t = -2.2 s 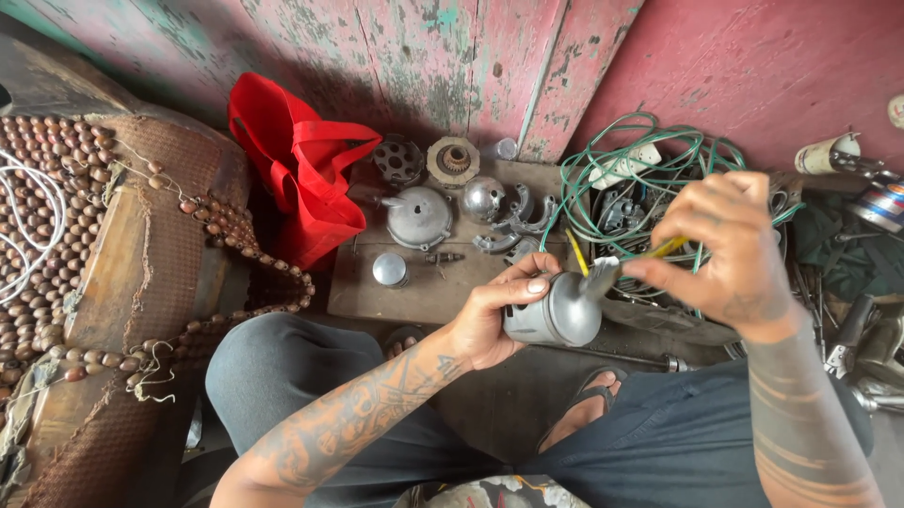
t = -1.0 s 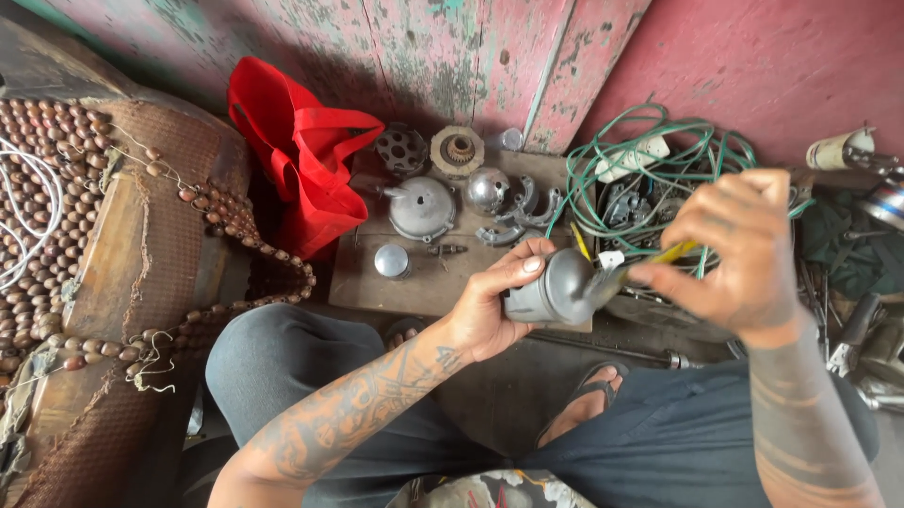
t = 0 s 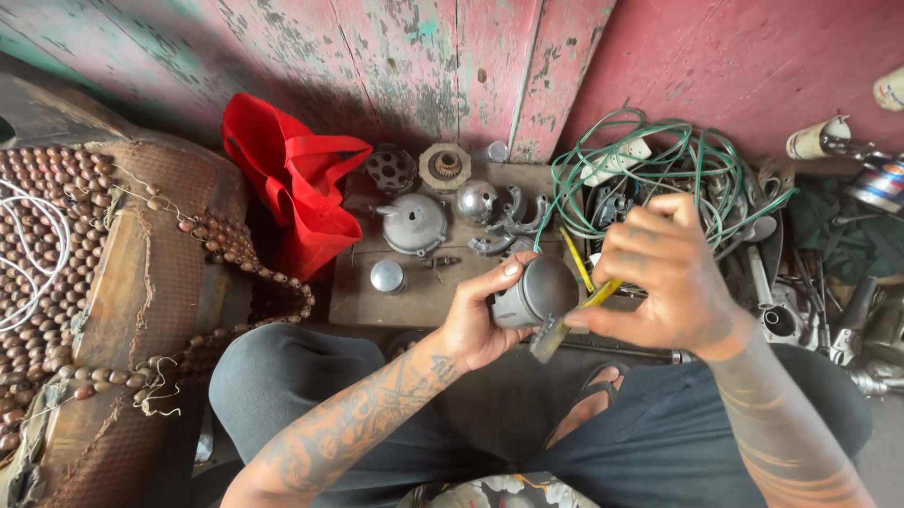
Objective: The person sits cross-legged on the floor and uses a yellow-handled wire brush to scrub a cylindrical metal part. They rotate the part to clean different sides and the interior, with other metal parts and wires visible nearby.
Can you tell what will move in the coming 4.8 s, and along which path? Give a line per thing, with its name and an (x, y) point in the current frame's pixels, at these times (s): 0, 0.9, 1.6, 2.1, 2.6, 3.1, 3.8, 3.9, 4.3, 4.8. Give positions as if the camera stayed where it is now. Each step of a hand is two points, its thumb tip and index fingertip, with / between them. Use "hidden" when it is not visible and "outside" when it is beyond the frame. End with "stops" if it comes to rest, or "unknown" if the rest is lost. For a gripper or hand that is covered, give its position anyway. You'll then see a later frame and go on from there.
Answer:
silver metal piston: (535, 292) (495, 269) (529, 292) (526, 284) (526, 280) (535, 291) (545, 307) (543, 301) (542, 304) (541, 295)
yellow-handled wire brush: (599, 296) (714, 244) (635, 274) (622, 253) (635, 235) (617, 254) (613, 287) (631, 255) (624, 257) (636, 229)
left hand: (515, 268)/(535, 262) (492, 248)/(532, 237) (509, 267)/(537, 255) (505, 258)/(527, 255) (501, 253)/(527, 250) (513, 268)/(524, 262) (532, 285)/(542, 268) (528, 280)/(539, 265) stops
right hand: (565, 322)/(609, 287) (682, 292)/(684, 254) (606, 291)/(653, 263) (587, 272)/(634, 251) (592, 259)/(638, 243) (581, 278)/(621, 255) (583, 297)/(626, 275) (591, 288)/(634, 265) (588, 275)/(633, 258) (599, 258)/(641, 246)

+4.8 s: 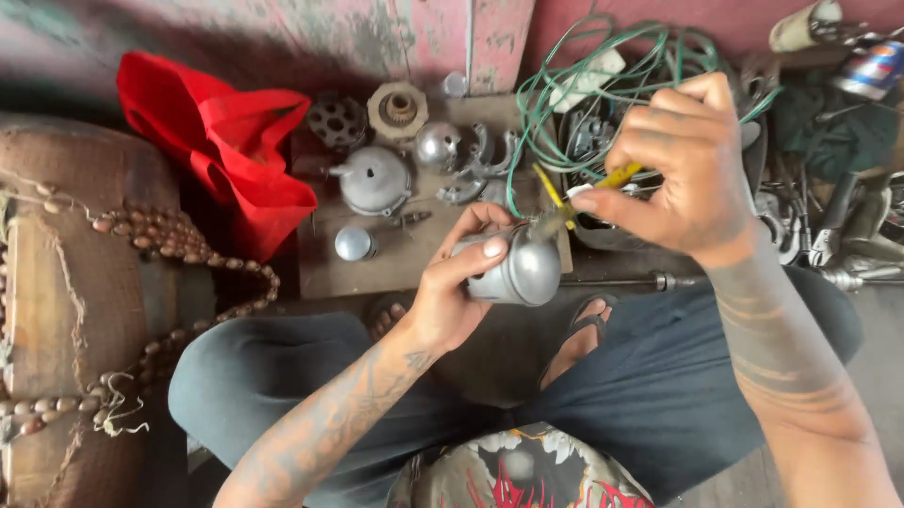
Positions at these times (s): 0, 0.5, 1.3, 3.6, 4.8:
silver metal piston: (511, 267) (506, 265) (515, 288) (504, 189) (473, 168)
yellow-handled wire brush: (612, 181) (590, 178) (664, 127) (605, 75) (583, 113)
left hand: (497, 250)/(505, 234) (488, 233)/(499, 233) (499, 250)/(502, 253) (446, 134)/(500, 128) (439, 123)/(505, 133)
right hand: (571, 223)/(618, 198) (550, 226)/(595, 206) (613, 148)/(649, 169) (740, 113)/(755, 119) (551, 151)/(585, 129)

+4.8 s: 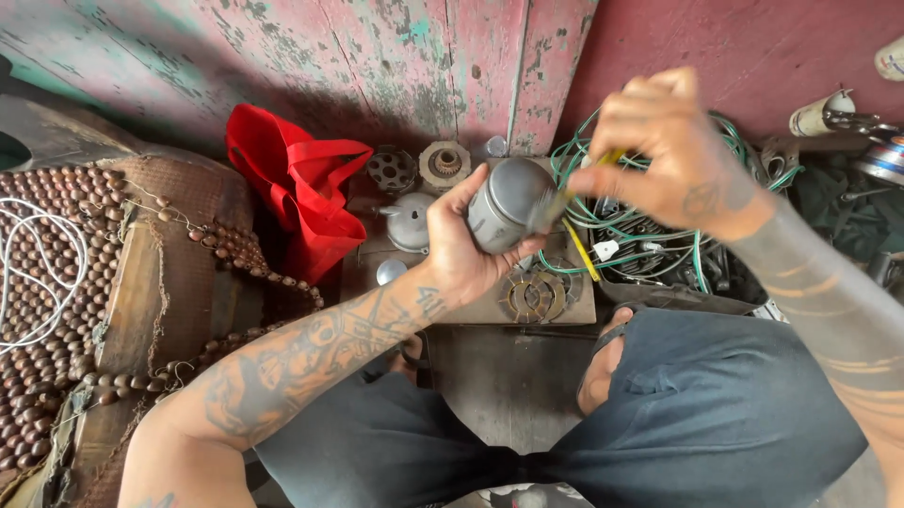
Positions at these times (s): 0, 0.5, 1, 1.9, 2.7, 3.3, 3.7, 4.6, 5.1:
silver metal piston: (510, 205) (513, 200) (519, 218) (528, 237) (484, 244) (460, 231) (496, 250) (523, 232) (518, 235)
yellow-handled wire brush: (602, 164) (622, 169) (606, 195) (605, 203) (607, 195) (659, 165) (597, 202) (616, 153) (607, 156)
left hand: (485, 167)/(538, 179) (490, 161)/(533, 174) (503, 172)/(533, 189) (519, 190)/(541, 210) (477, 196)/(505, 194) (482, 236)/(472, 202) (484, 203)/(511, 194) (507, 184)/(530, 203) (500, 193)/(523, 205)
right hand: (574, 190)/(604, 178) (590, 189)/(623, 175) (576, 219)/(614, 195) (572, 233)/(613, 203) (567, 219)/(606, 197) (616, 181)/(663, 167) (563, 229)/(591, 206) (566, 188)/(612, 176) (555, 192)/(601, 177)

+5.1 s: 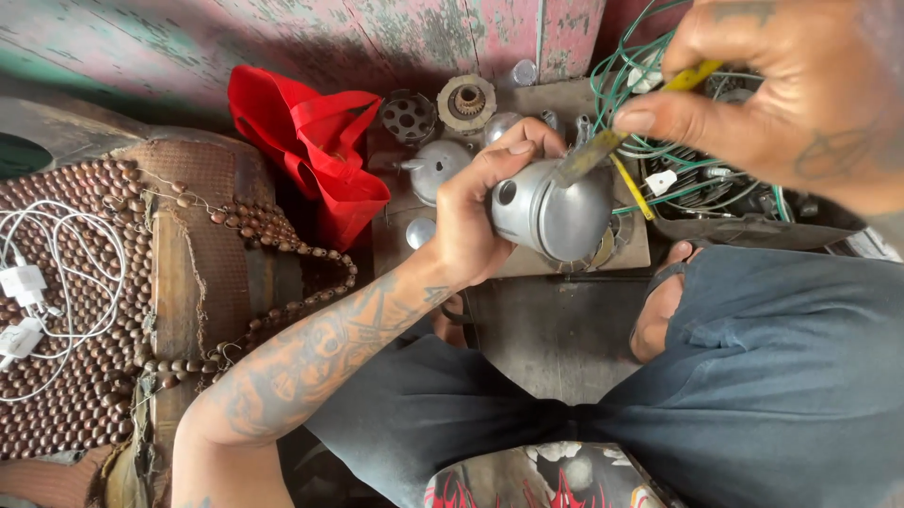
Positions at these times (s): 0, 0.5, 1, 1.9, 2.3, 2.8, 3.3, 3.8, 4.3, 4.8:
silver metal piston: (551, 206) (534, 222) (537, 220) (552, 225) (559, 236) (559, 239) (564, 236) (553, 227) (538, 210) (514, 196)
yellow-handled wire brush: (670, 90) (741, 23) (653, 156) (683, 113) (730, 114) (703, 143) (694, 157) (697, 153) (702, 120) (645, 127)
left hand: (525, 156)/(556, 165) (508, 161)/(551, 166) (513, 159)/(556, 165) (534, 173)/(568, 178) (539, 176)/(583, 184) (543, 181)/(585, 189) (545, 180)/(584, 187) (536, 170)/(578, 181) (505, 154)/(541, 150) (467, 138)/(508, 132)
right hand: (598, 149)/(660, 119) outside (607, 176)/(668, 137) (620, 160)/(698, 107) (686, 125)/(744, 97) (657, 175)/(724, 112) (651, 183)/(725, 110) (665, 182)/(734, 114) (700, 97)/(746, 130) (666, 142)/(678, 136)

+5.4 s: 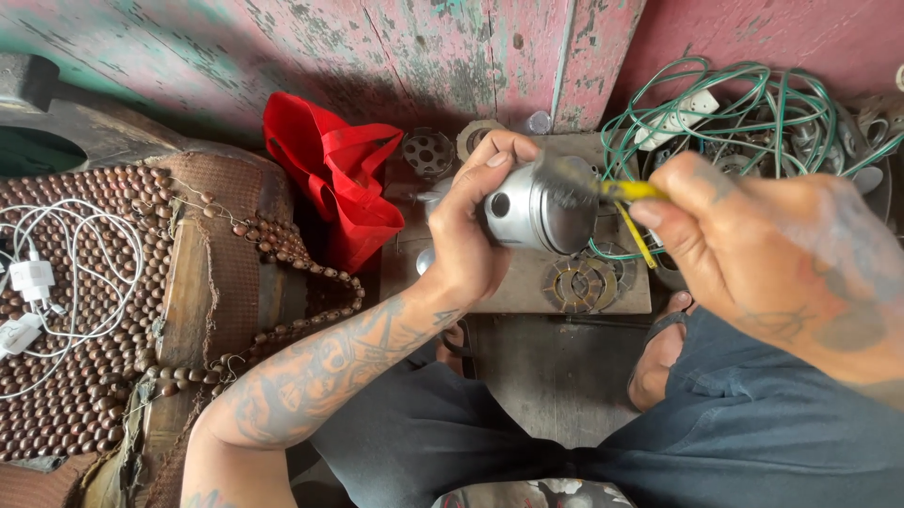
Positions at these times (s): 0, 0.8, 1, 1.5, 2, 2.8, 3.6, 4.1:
silver metal piston: (540, 207) (547, 212) (549, 220) (547, 221) (545, 222) (548, 228) (550, 233) (551, 225)
yellow-handled wire brush: (638, 190) (640, 176) (641, 189) (636, 199) (636, 198) (638, 198) (636, 211) (617, 234)
left hand: (501, 163)/(529, 164) (514, 168)/(539, 170) (516, 172)/(541, 173) (513, 171)/(539, 175) (513, 173)/(541, 176) (516, 178)/(536, 188) (521, 182)/(535, 197) (519, 179)/(545, 191)
right hand: (646, 206)/(687, 193) (647, 194)/(686, 179) (648, 200)/(684, 187) (642, 214)/(677, 198) (643, 219)/(676, 194) (645, 215)/(682, 200) (642, 223)/(669, 213) (626, 248)/(657, 225)

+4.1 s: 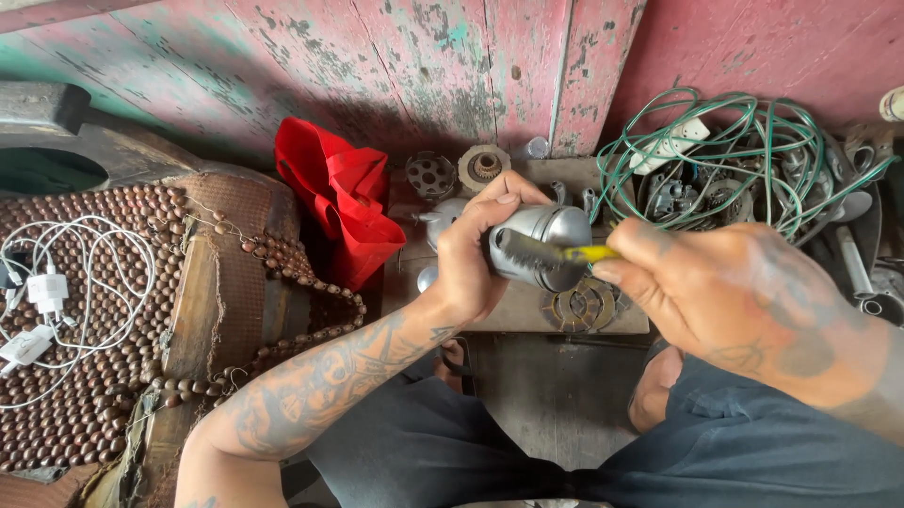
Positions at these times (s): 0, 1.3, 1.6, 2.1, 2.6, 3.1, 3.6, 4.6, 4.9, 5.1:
yellow-handled wire brush: (602, 253) (652, 222) (643, 227) (648, 221) (653, 215) (650, 214) (636, 224) (643, 226) (648, 208) (633, 240)
right hand: (610, 266)/(639, 245) (660, 231)/(701, 262) (650, 241)/(697, 261) (653, 242)/(691, 252) (659, 232)/(702, 248) (656, 236)/(688, 243) (649, 235)/(681, 245) (646, 230)/(691, 250) (652, 220)/(695, 238) (639, 239)/(679, 266)

